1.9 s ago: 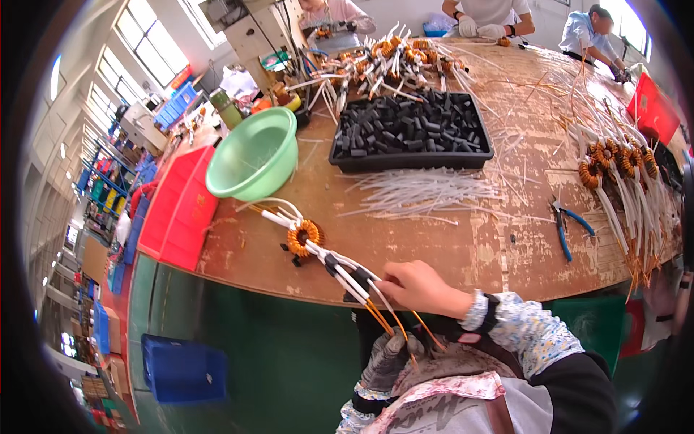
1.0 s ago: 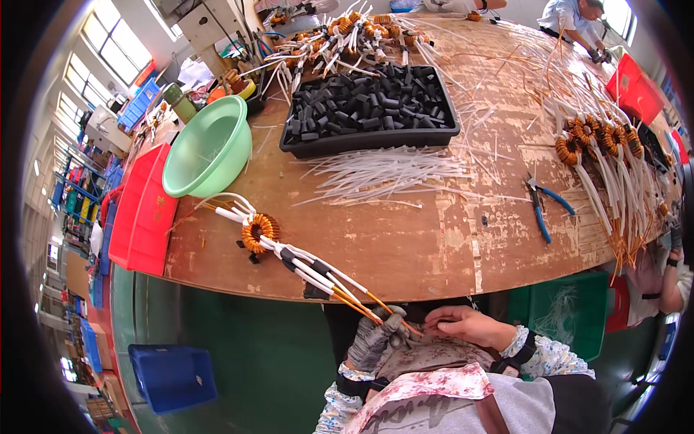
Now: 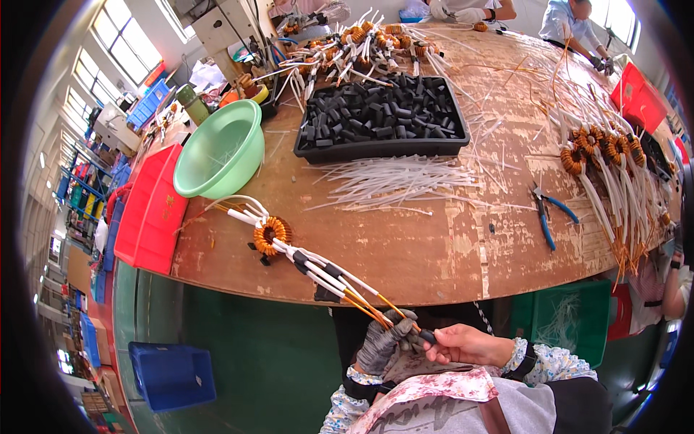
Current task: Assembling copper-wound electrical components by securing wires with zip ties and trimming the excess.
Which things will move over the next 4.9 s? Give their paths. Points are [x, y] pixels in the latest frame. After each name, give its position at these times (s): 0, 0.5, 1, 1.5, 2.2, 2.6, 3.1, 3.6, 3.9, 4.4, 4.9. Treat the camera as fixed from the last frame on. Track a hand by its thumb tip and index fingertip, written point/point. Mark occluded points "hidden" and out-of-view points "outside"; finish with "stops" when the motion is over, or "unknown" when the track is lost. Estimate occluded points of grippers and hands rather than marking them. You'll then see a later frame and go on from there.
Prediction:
copper-wound toroidal coil with white-sleeved leads: [272, 235] [271, 237] [276, 233] [272, 236] [272, 237] [272, 236] [287, 245] [288, 245] [318, 256] [331, 255] [345, 256]
short black sleeve: [427, 336] [433, 294] [433, 302] [411, 310] [376, 289] [375, 294] [337, 268] [357, 271] [391, 288] hidden hidden
left hand: [408, 323]/[413, 316] [404, 320]/[413, 302] [404, 331]/[408, 319] [387, 295]/[388, 292] [404, 330]/[401, 323] [401, 330]/[404, 324] [426, 357]/[427, 357] [423, 358]/[431, 355] [359, 325]/[378, 314] [357, 292]/[367, 290] [367, 298]/[378, 286]
right hand: [439, 334]/[426, 346] [439, 289]/[433, 302] [437, 303]/[435, 312] [419, 302]/[410, 315] [374, 294]/[382, 300] [372, 304]/[381, 296] [342, 266]/[353, 282] [391, 304]/[386, 310] [430, 325]/[433, 327] [414, 356]/[422, 343] [417, 205]/[419, 200]

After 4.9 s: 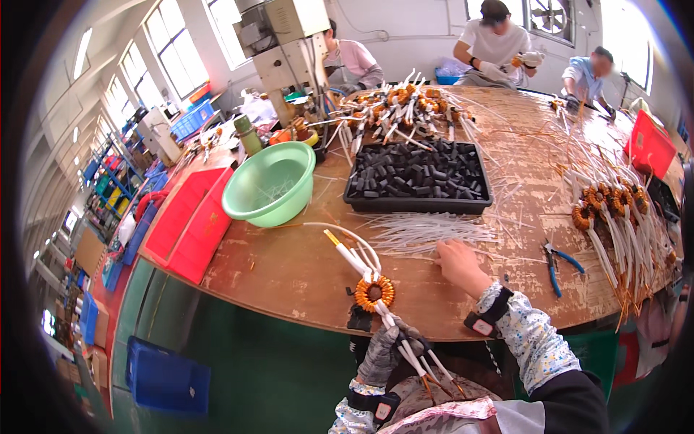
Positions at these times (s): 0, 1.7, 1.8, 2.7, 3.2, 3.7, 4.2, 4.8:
white zip tie: hidden [380, 329] [380, 329] [368, 307] [371, 294] [379, 302] [379, 309] [380, 316]
left hand: [392, 331]/[401, 323] [368, 333]/[379, 332] [368, 333]/[379, 332] [332, 354]/[344, 358] [366, 309]/[363, 296] [373, 304]/[374, 293] [381, 315]/[382, 306] [366, 312]/[375, 320]
right hand: [440, 256]/[442, 252] [387, 319]/[394, 320] [387, 319]/[393, 319] [405, 322]/[399, 317] [393, 308]/[390, 303] [389, 307]/[389, 303] [393, 313]/[390, 309] [391, 317]/[386, 311]

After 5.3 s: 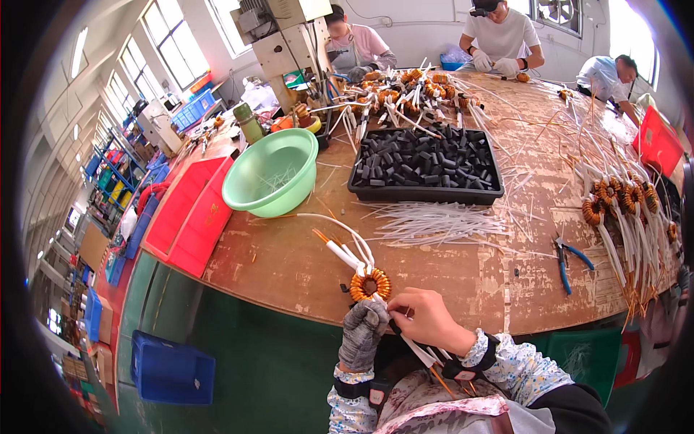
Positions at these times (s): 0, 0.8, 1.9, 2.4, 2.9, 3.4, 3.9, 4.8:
white zip tie: [388, 310] hidden [358, 321] [370, 322] [359, 321] [352, 318] [360, 310] [366, 311]
left hand: [373, 311]/[380, 315] [380, 315]/[386, 319] [406, 342]/[414, 337] [421, 348]/[427, 341] [412, 351]/[419, 343] [388, 317]/[411, 311] [403, 309]/[408, 326] unknown
right hand: [396, 311]/[394, 306] [392, 329]/[397, 327] [395, 329]/[399, 326] [409, 332]/[418, 336] [400, 320]/[406, 319] [457, 242]/[449, 233] [457, 229]/[452, 220] [421, 270]/[424, 269]

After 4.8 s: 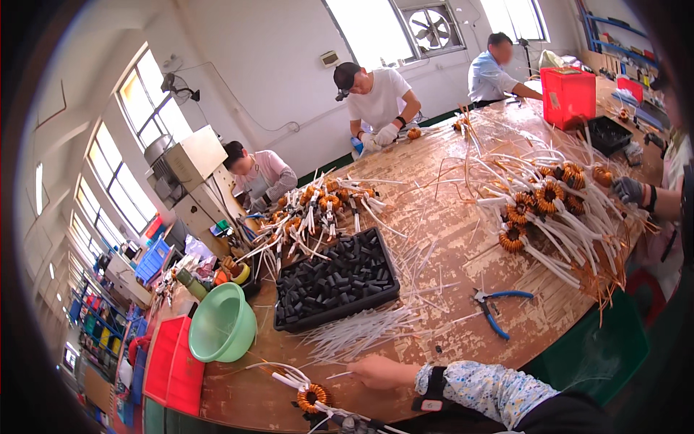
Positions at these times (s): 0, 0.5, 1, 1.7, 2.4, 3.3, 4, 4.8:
white zip tie: [340, 374] [346, 375] [368, 367] [354, 397] [332, 424] [336, 421] [336, 428] [331, 428]
right hand: [353, 376]/[358, 374] [354, 379]/[361, 379] [359, 374]/[356, 370] [350, 407]/[346, 401] [340, 415]/[333, 415] [338, 421]/[344, 417] [341, 429]/[344, 424] [354, 429]/[354, 419]

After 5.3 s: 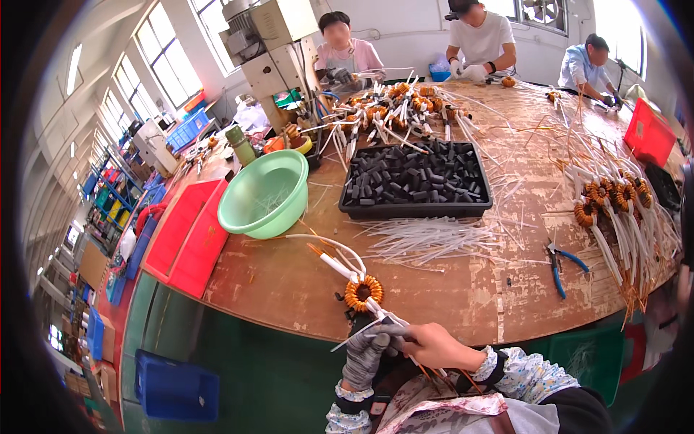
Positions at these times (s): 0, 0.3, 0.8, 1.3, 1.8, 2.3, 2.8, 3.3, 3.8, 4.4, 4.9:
copper-wound toroidal coil with white-sleeved leads: [364, 293] [362, 293] [359, 297] [356, 292] [353, 295] [345, 296] [342, 296] [347, 300] [364, 292] [377, 290] [375, 292]
white zip tie: [356, 334] [368, 323] [341, 346] [341, 325] hidden hidden hidden hidden hidden [341, 308] [341, 310]
white zip tie: [386, 335] [390, 334] [371, 358] hidden hidden hidden hidden hidden hidden hidden hidden
left hand: [389, 341]/[397, 331] [371, 338]/[383, 345] [396, 348]/[392, 334] [399, 330]/[399, 316] [356, 306]/[360, 302] [349, 322]/[357, 322] [353, 351]/[366, 353] [381, 344]/[391, 337] [413, 338]/[413, 333] [418, 343]/[423, 337] [419, 345]/[422, 333]
right hand: [400, 347]/[405, 342] [398, 336]/[397, 346] [425, 339]/[428, 338] [427, 352]/[425, 360] [421, 362]/[420, 364] [408, 375]/[410, 375] [410, 376]/[410, 374] [417, 382]/[421, 378] [430, 385]/[431, 380] [425, 258]/[424, 244] [434, 251]/[432, 247]

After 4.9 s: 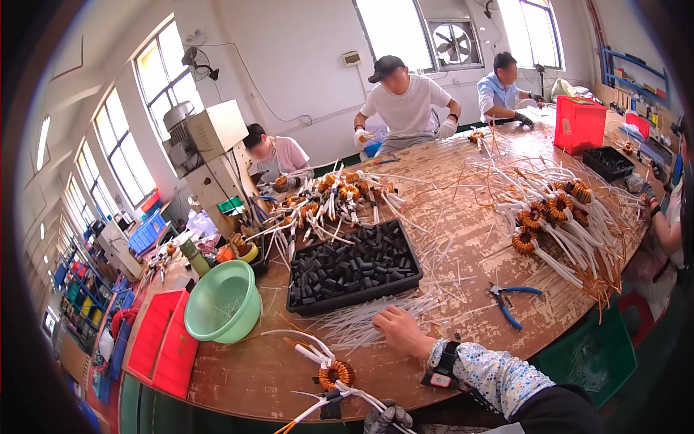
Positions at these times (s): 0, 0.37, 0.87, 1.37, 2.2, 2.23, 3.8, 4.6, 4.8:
copper-wound toroidal coil with white-sleeved leads: [336, 375] [336, 375] [335, 375] [332, 379] [337, 380] [337, 379] [333, 380] [326, 386] [319, 380]
white zip tie: [309, 395] [309, 395] [308, 394] [303, 397] [306, 395] [306, 395] [302, 394] [296, 401] [292, 399]
white zip tie: hidden [371, 363] [361, 348] [390, 398] [379, 423] [379, 423] [373, 420] outside [347, 432]
left hand: [390, 411]/[391, 400] [390, 410]/[394, 404] [388, 410]/[393, 403] [373, 414]/[394, 414] [371, 422]/[379, 424] [370, 421]/[377, 423] [357, 429]/[368, 427] outside outside/[407, 431]
right hand: [381, 328]/[378, 325] [378, 360]/[375, 356] [370, 348]/[372, 345] [399, 372]/[400, 376] [385, 407]/[384, 409] [383, 410]/[383, 410] [388, 421]/[391, 417] [389, 431]/[403, 427] [379, 426]/[390, 423]

